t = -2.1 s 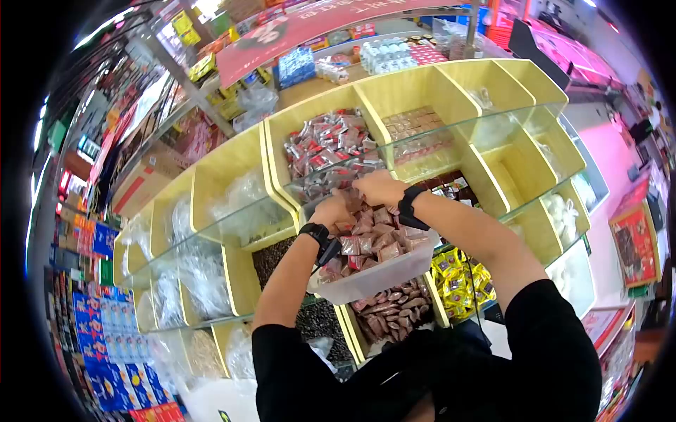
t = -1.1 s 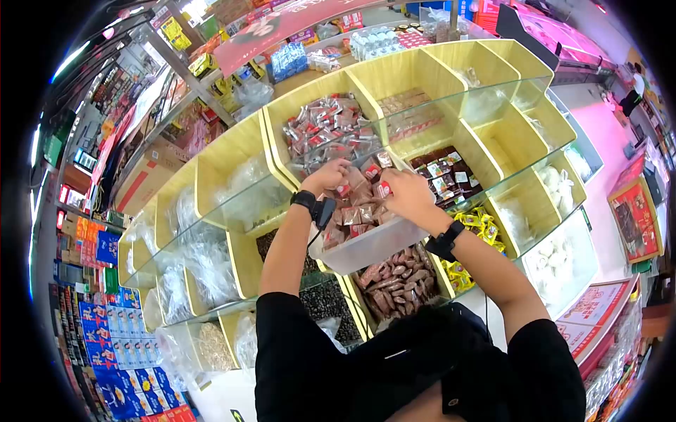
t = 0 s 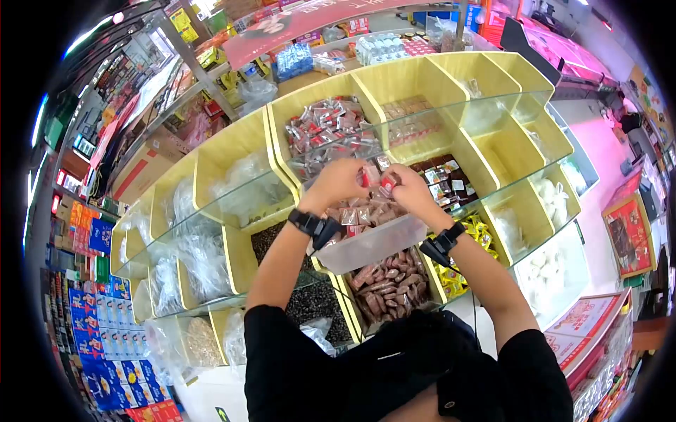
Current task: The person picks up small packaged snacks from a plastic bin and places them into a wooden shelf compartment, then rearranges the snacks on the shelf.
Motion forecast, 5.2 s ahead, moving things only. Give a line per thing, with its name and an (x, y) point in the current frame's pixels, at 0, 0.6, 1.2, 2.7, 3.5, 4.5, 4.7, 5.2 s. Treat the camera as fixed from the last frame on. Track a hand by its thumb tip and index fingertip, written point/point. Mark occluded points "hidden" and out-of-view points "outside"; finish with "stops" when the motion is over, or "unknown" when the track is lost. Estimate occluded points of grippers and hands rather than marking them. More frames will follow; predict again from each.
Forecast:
bunch of brown snack packets with red labels: (379, 180) (391, 213) (462, 265) (531, 239) (538, 222) (536, 224) (535, 228) (531, 241)
left hand: (366, 192)/(363, 171) (403, 230)/(381, 197) (461, 292)/(455, 230) (533, 254)/(526, 224) (541, 232)/(527, 204) (537, 226)/(529, 215) (536, 231)/(532, 223) (537, 234)/(526, 224)
right hand: (398, 190)/(388, 178) (402, 187)/(386, 189) (462, 261)/(452, 241) (535, 238)/(524, 224) (545, 215)/(532, 210) (548, 203)/(534, 203) (544, 202)/(529, 203) (533, 213)/(518, 219)

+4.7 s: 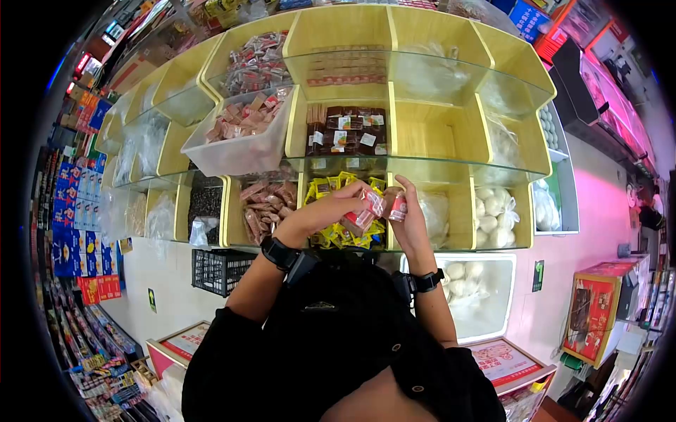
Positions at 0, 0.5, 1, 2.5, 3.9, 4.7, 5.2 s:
bunch of brown snack packets with red labels: (378, 207) (364, 218) (349, 242) (341, 22) hidden hidden hidden
left hand: (365, 207)/(374, 197) (371, 214)/(369, 196) (365, 230)/(362, 223) (342, 33)/(336, 26) (314, 57)/(312, 57) (314, 47)/(309, 50) (314, 47)/(313, 50)
right hand: (415, 184)/(395, 177) (382, 187)/(368, 188) (361, 214)/(345, 216) (336, 26)/(336, 27) (321, 70)/(322, 72) (321, 69)/(327, 69) (327, 68)/(330, 67)

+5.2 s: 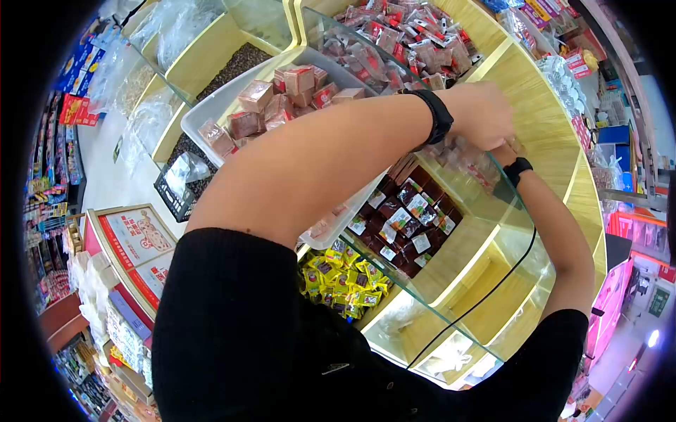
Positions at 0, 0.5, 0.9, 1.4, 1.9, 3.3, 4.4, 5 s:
right hand: (465, 141)/(468, 135) (467, 141)/(468, 133) (463, 137)/(463, 127) (462, 137)/(460, 126) (456, 129)/(452, 118) (457, 140)/(447, 125) (457, 138)/(451, 131) (487, 119)/(485, 107)

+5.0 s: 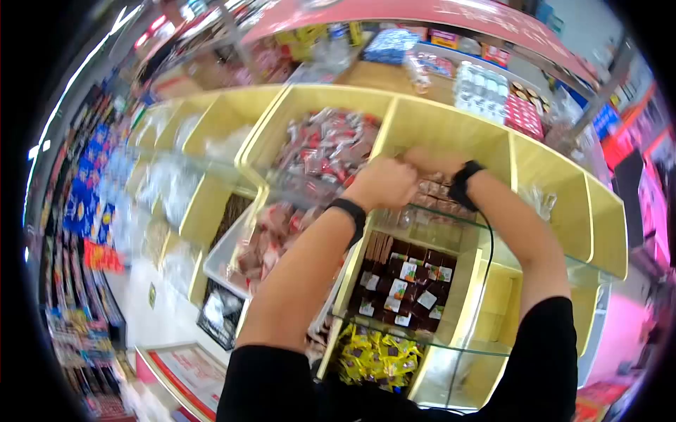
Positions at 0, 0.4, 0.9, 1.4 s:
left hand: (412, 188)/(401, 187) (409, 196)/(402, 193) (295, 197)/(301, 188) (246, 270)/(277, 246)
right hand: (412, 175)/(407, 166) (456, 222)/(441, 188) (325, 320)/(319, 284) (286, 269)/(291, 236)

